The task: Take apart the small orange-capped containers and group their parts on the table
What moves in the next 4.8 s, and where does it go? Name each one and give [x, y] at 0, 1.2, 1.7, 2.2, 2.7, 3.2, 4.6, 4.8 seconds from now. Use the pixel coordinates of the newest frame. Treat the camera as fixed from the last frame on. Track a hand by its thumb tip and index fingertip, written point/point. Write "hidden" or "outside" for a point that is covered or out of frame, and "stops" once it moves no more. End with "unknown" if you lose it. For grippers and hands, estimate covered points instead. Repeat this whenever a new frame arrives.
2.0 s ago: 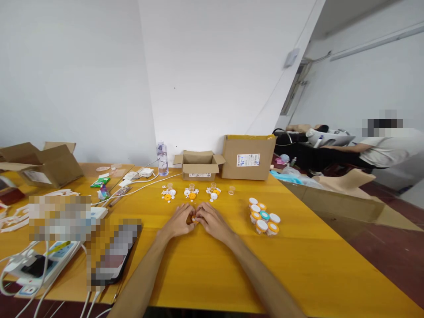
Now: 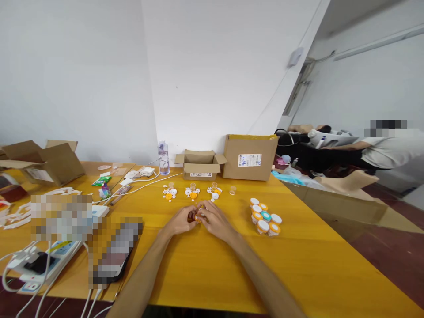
left hand: [198, 222]/[197, 220] [195, 213]/[193, 211] [192, 217]/[194, 213] [201, 217]/[199, 218] [200, 218]/[199, 220] [196, 217]/[199, 217] [188, 199]/[191, 202] [187, 198]/[190, 202]
right hand: [198, 217]/[196, 220] [204, 216]/[204, 221] [199, 217]/[196, 221] [199, 213]/[198, 217] [202, 214]/[200, 218] [203, 212]/[202, 216] [202, 207]/[195, 209] [196, 215]/[190, 211]

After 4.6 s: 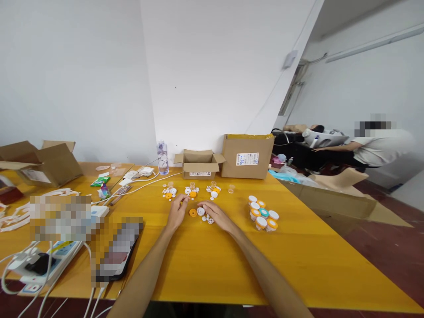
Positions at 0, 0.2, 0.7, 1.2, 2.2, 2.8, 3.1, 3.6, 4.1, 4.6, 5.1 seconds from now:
orange cap: [193, 213] [193, 213] [197, 215] [213, 211] hidden hidden hidden hidden hidden hidden hidden
bunch of small white plastic parts: [202, 214] [202, 214] hidden hidden hidden hidden hidden [239, 196] stops
left hand: [187, 198]/[191, 201] [186, 197]/[190, 201] [188, 198]/[190, 203] [190, 202]/[191, 208] [214, 202]/[215, 195] [209, 190]/[210, 191] [205, 191]/[208, 191] [207, 198]/[209, 192] stops
right hand: [201, 205]/[194, 208] [195, 213]/[190, 210] [196, 218]/[191, 218] [211, 213]/[208, 214] [227, 189]/[228, 190] [223, 192]/[219, 191] [219, 195]/[213, 193] [217, 199]/[209, 197] [221, 196]/[213, 192] [222, 196]/[215, 194] [222, 194]/[216, 189]

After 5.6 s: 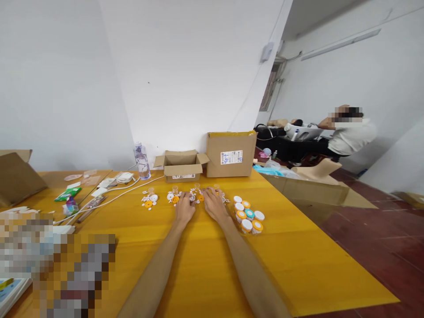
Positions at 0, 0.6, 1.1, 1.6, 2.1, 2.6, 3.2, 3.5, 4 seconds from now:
right hand: [207, 197]/[199, 193] [214, 193]/[208, 191] [202, 199]/[199, 201] [206, 200]/[203, 202] [206, 192]/[202, 196] [202, 197]/[197, 201] [208, 199]/[198, 195] [207, 196]/[200, 192] [203, 200]/[202, 191]

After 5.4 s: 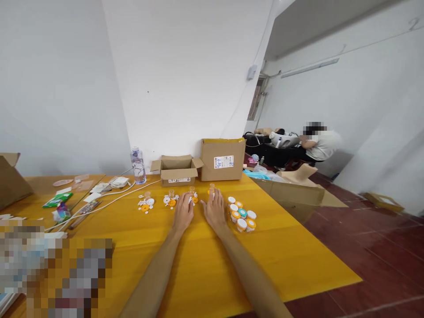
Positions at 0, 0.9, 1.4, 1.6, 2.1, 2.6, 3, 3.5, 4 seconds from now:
teal-capped container: [242, 213] hidden hidden [246, 216] [248, 216] [236, 211] [181, 219] [180, 221] [179, 225]
left hand: [191, 200]/[196, 196] [211, 227]/[215, 221] [223, 216]/[224, 209] [223, 215]/[224, 208] [220, 223]/[222, 216] [210, 231]/[212, 225] [182, 224]/[180, 220] [177, 216]/[178, 220] [177, 216]/[174, 227]
right hand: [203, 200]/[209, 189] [228, 206]/[227, 200] [237, 202]/[232, 200] [243, 207]/[241, 208] [250, 220]/[245, 216] [233, 214]/[235, 214] [177, 221]/[178, 215] [175, 228]/[179, 221] [172, 231]/[179, 224]

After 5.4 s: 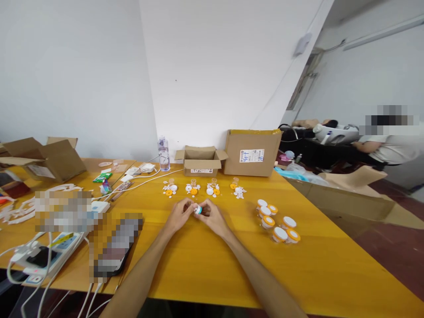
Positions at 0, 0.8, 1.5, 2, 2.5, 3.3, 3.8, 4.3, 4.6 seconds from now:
small clear plastic cup: [193, 208] [193, 207] [180, 201] [162, 201] [143, 201] stops
left hand: [197, 205]/[196, 205] [195, 204]/[191, 213] [186, 201]/[186, 201] [159, 206]/[162, 204] [182, 208]/[183, 204] [166, 200]/[160, 199] [165, 196]/[161, 193] [193, 207]/[195, 206] [194, 210]/[198, 209]

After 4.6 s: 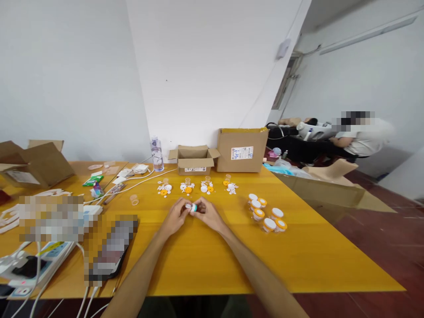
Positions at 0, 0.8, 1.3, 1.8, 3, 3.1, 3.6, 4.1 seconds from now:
right hand: [188, 213]/[193, 208] [188, 215]/[192, 211] [192, 212]/[192, 202] [192, 215]/[192, 207] [193, 203]/[193, 211] stops

